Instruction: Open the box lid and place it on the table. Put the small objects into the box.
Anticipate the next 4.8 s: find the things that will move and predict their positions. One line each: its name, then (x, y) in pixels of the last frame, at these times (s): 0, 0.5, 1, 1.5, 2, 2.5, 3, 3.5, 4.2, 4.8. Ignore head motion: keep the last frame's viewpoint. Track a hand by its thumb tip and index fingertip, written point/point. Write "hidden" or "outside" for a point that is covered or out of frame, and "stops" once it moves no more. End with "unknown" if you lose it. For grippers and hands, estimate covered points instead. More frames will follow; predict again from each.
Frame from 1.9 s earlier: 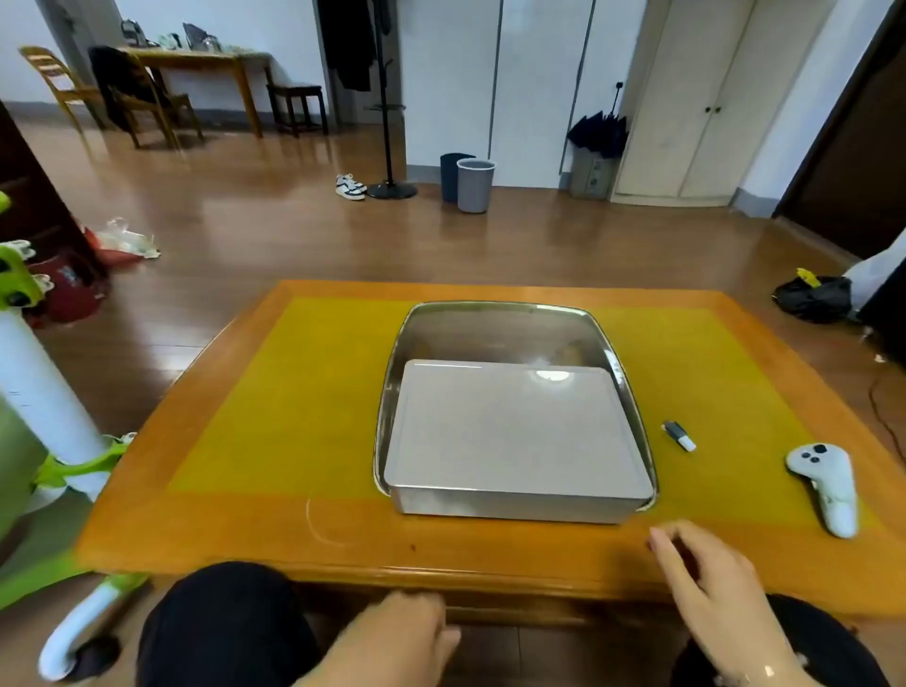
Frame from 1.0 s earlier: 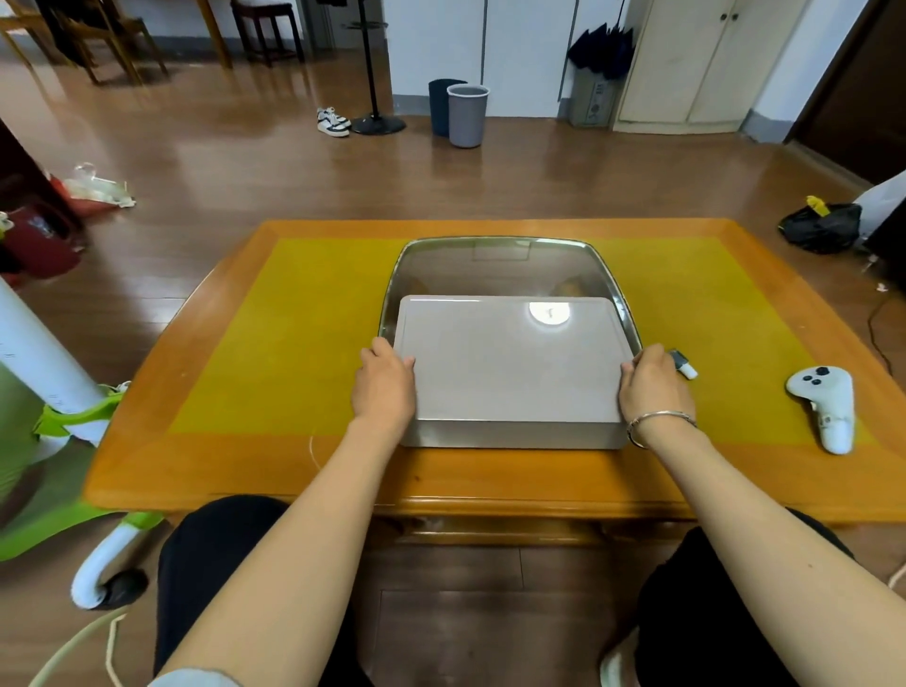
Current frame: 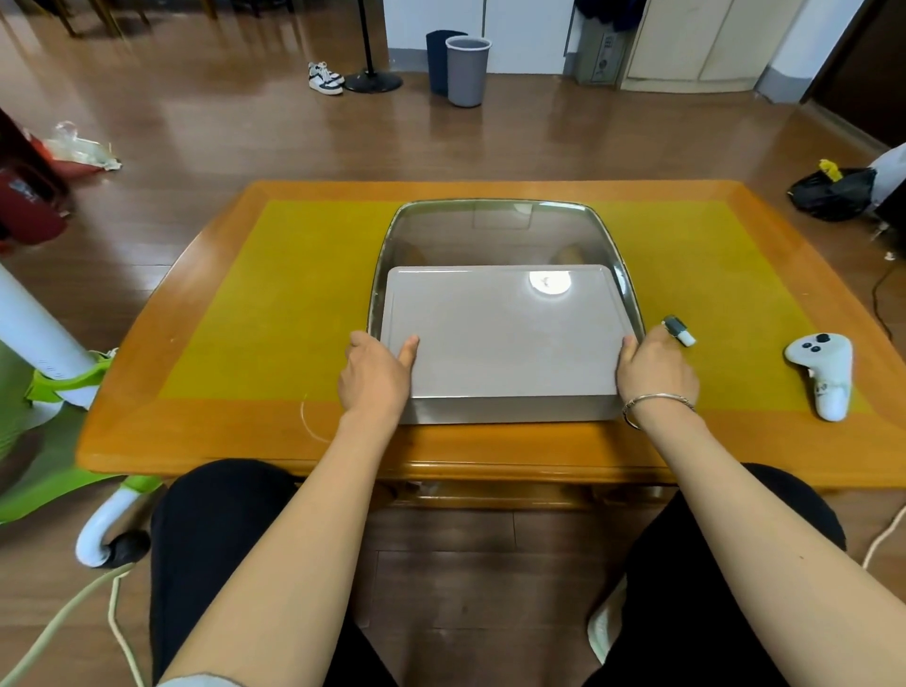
gray box lid: (504, 330) (505, 329) (511, 319) (503, 264) (445, 106) (381, 200) (316, 230) (274, 299) (302, 341) (284, 338)
left hand: (412, 338)/(364, 345) (411, 333)/(364, 345) (426, 340)/(365, 342) (393, 310)/(353, 308) (374, 80)/(358, 65) (300, 210)/(284, 169) (219, 267)/(221, 250) (166, 323)/(174, 310) (225, 351)/(216, 334) (349, 369)/(329, 346)
right hand: (634, 336)/(651, 349) (620, 336)/(652, 351) (620, 320)/(641, 364) (589, 273)/(588, 264) (517, 172)/(522, 157) (421, 284)/(427, 235) (396, 287)/(405, 294) (334, 363)/(354, 336) (363, 368)/(372, 303) (383, 349)/(402, 305)

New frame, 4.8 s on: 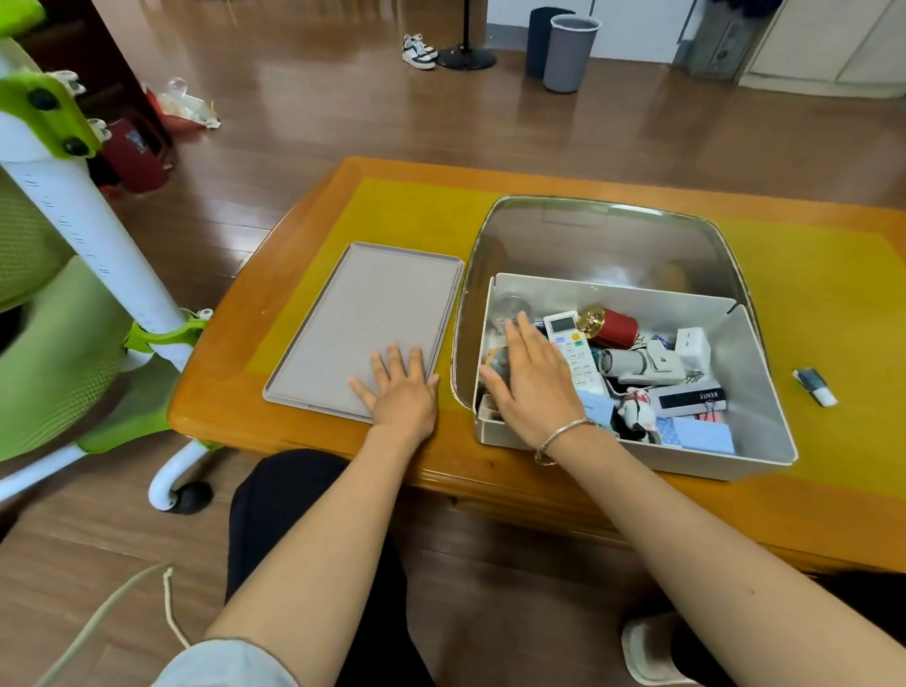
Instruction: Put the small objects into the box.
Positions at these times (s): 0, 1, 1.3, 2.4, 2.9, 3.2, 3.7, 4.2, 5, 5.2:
gray box lid: (372, 329) (347, 336) stops
gray storage box: (628, 374) (615, 375) (614, 376) (571, 391) stops
small dark bottle with white cap: (815, 385) (815, 385) (815, 385) (801, 377) (766, 397) (745, 410) (751, 352) (708, 354) stops
white charger cube: (692, 348) (692, 348) (692, 348) (692, 348) (692, 348) (692, 348) (692, 348) (673, 365) (653, 391) (635, 404)
left hand: (432, 370)/(413, 342) (490, 342)/(468, 296) (481, 360)/(473, 302) (465, 352)/(449, 298) (466, 359)/(450, 304) (466, 355)/(450, 304) (548, 345)/(543, 302) (680, 421)/(670, 362) (625, 384)/(614, 380) (616, 408)/(631, 371)
right hand: (482, 362)/(506, 315) (715, 384)/(719, 333) (750, 406)/(766, 347) (776, 402)/(814, 380) (761, 406)/(772, 378) (740, 417)/(743, 395) (749, 354)/(761, 339) (712, 359)/(713, 332) stops

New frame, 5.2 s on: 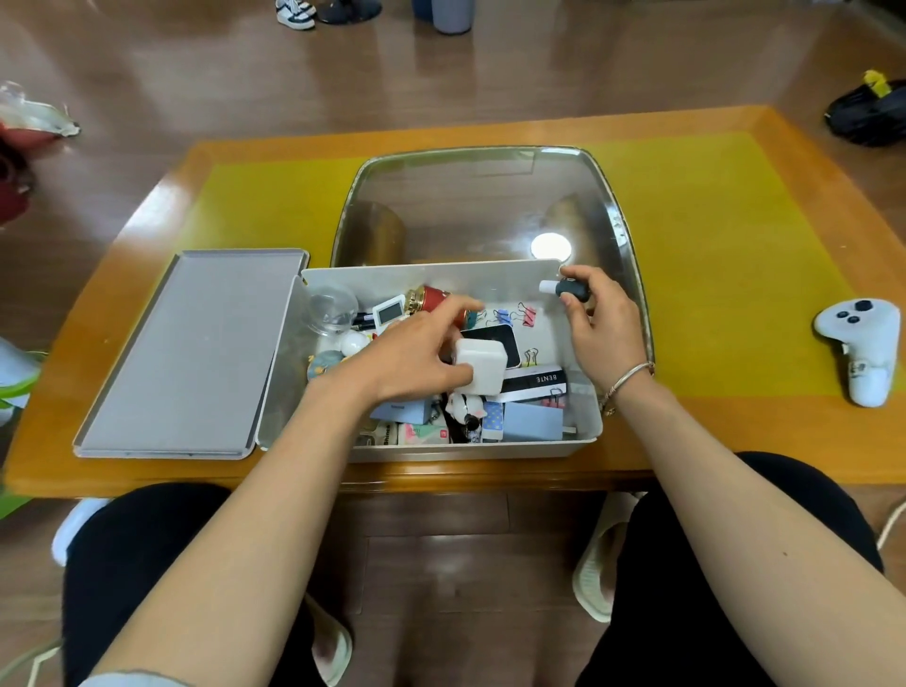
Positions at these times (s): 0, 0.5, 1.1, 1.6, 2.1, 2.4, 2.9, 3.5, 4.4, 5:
white charger cube: (480, 365) (483, 385) (483, 385) (483, 385) (483, 385) (483, 385) (483, 385) (488, 403) (490, 398) (492, 395)
black pocket Wi-Fi device: (494, 343) (494, 343) (494, 343) (494, 343) (502, 349) (496, 345) (404, 342) (435, 356) stops
red and gold cylinder: (432, 302) (432, 302) (432, 302) (436, 312) (458, 311) stops
left hand: (468, 372)/(480, 330) (549, 338)/(535, 300) (485, 333)/(494, 322) (422, 345)/(414, 337) (526, 368)/(520, 326) (517, 363)/(506, 328) (434, 293)/(420, 290) (569, 385)/(540, 349) (544, 407)/(517, 367) (518, 310)/(520, 298)

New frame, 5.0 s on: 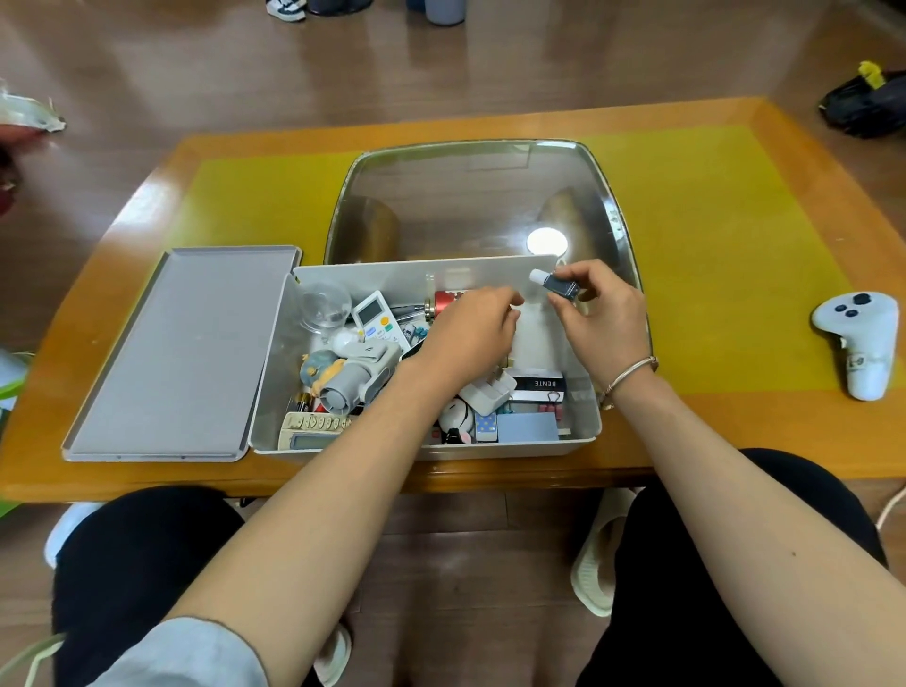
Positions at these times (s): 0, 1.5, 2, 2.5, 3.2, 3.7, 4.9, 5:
small dark bottle with white cap: (556, 285) (529, 330) (535, 324) (511, 318) (541, 312) (541, 311) hidden hidden
left hand: (515, 307)/(517, 295) (524, 341)/(522, 306) (544, 362)/(534, 322) (546, 368)/(517, 311) (565, 372)/(547, 309) (561, 367)/(545, 315) (412, 298)/(417, 279) (390, 304)/(393, 287)
right hand: (552, 297)/(558, 277) (552, 312)/(560, 295) (562, 305)/(561, 296) (563, 300)/(560, 302) (564, 297)/(561, 306) (566, 295)/(568, 312) (507, 326)/(492, 314) (481, 336)/(474, 325)

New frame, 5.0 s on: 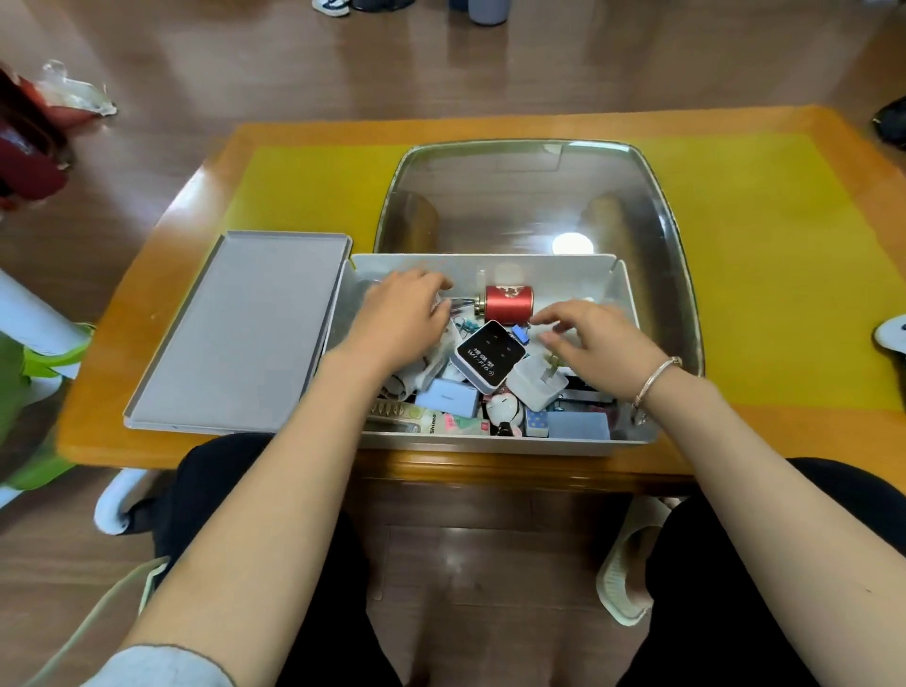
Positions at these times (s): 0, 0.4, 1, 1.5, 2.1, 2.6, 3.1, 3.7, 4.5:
white charger cube: (535, 381) (524, 387) (547, 405) hidden hidden hidden hidden hidden (561, 384)
gray toy camera: (419, 368) (418, 365) (419, 352) (383, 313) (424, 368) (428, 362) (430, 364) (432, 365) (491, 410)
black pocket Wi-Fi device: (490, 354) (490, 354) (490, 354) (491, 376) (499, 347) stops
white cat figurine in black outfit: (504, 412) (504, 412) (504, 412) (504, 412) (504, 412) (504, 412) (502, 408) (525, 369) (568, 337)
left hand: (448, 295)/(449, 278) (435, 314)/(435, 326) (412, 368)/(417, 319) (368, 315)/(368, 290) (408, 381)/(419, 361) (437, 366)/(421, 333) (440, 364)/(419, 332) (434, 381)/(420, 338) (402, 324)/(409, 291)
right hand: (538, 331)/(529, 321) (501, 409)/(498, 355) (520, 366)/(521, 371) (452, 361)/(459, 359) (511, 423)/(482, 398) (525, 421)/(473, 397) (486, 426)/(485, 389) (502, 375)/(511, 348) (550, 352)/(563, 320)

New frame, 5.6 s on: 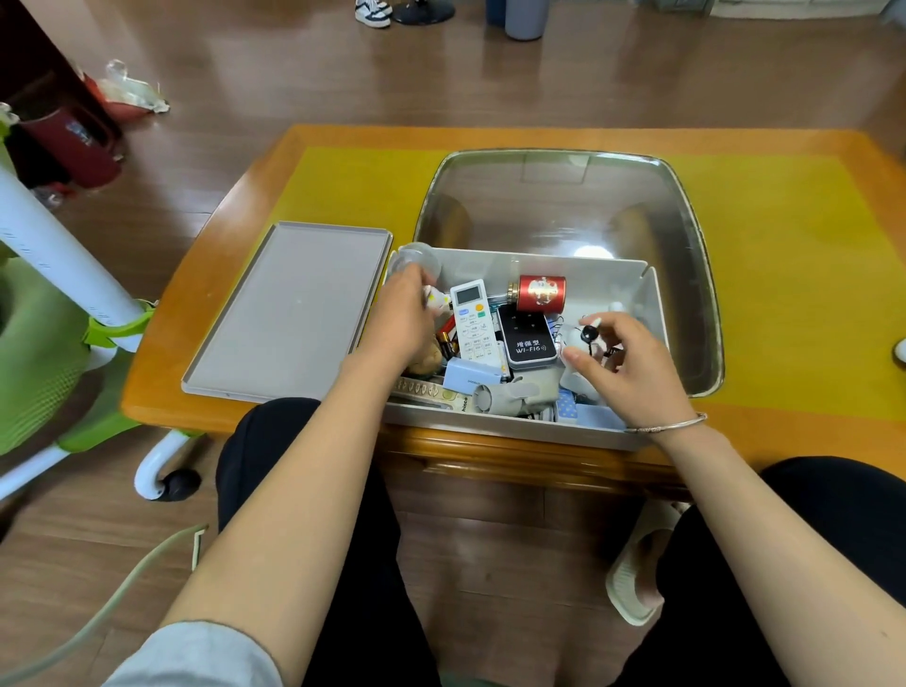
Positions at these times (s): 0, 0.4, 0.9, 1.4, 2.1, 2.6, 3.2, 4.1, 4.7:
red and gold cylinder: (538, 293) (538, 293) (549, 297) (560, 300) (478, 313) stops
white cat figurine in black outfit: (597, 340) (611, 324) (618, 331) (663, 319) (674, 318) (658, 324) (671, 315) (673, 316) (662, 321)
white rabbit figurine: (433, 299) (494, 291) (586, 302) (643, 277) (654, 276) (636, 284) (654, 272) (654, 272) (648, 278)
slim black and white box: (596, 350) (596, 350) (596, 350) (596, 350) (609, 350) (614, 358) (511, 369) hidden hidden
left hand: (436, 305)/(434, 286) (497, 293)/(499, 272) (587, 314)/(581, 284) (559, 321)/(553, 280) (603, 346)/(609, 303) (613, 383)/(596, 350) (579, 368)/(539, 355) (578, 348)/(601, 368) (575, 333)/(599, 346)
right hand: (566, 348)/(581, 323) (580, 306)/(594, 331) (575, 326)/(568, 306) (625, 298)/(627, 280) (636, 296)/(638, 286) (625, 304)/(623, 295) (635, 290)/(637, 280) (636, 293)/(636, 283) (630, 295)/(632, 288)

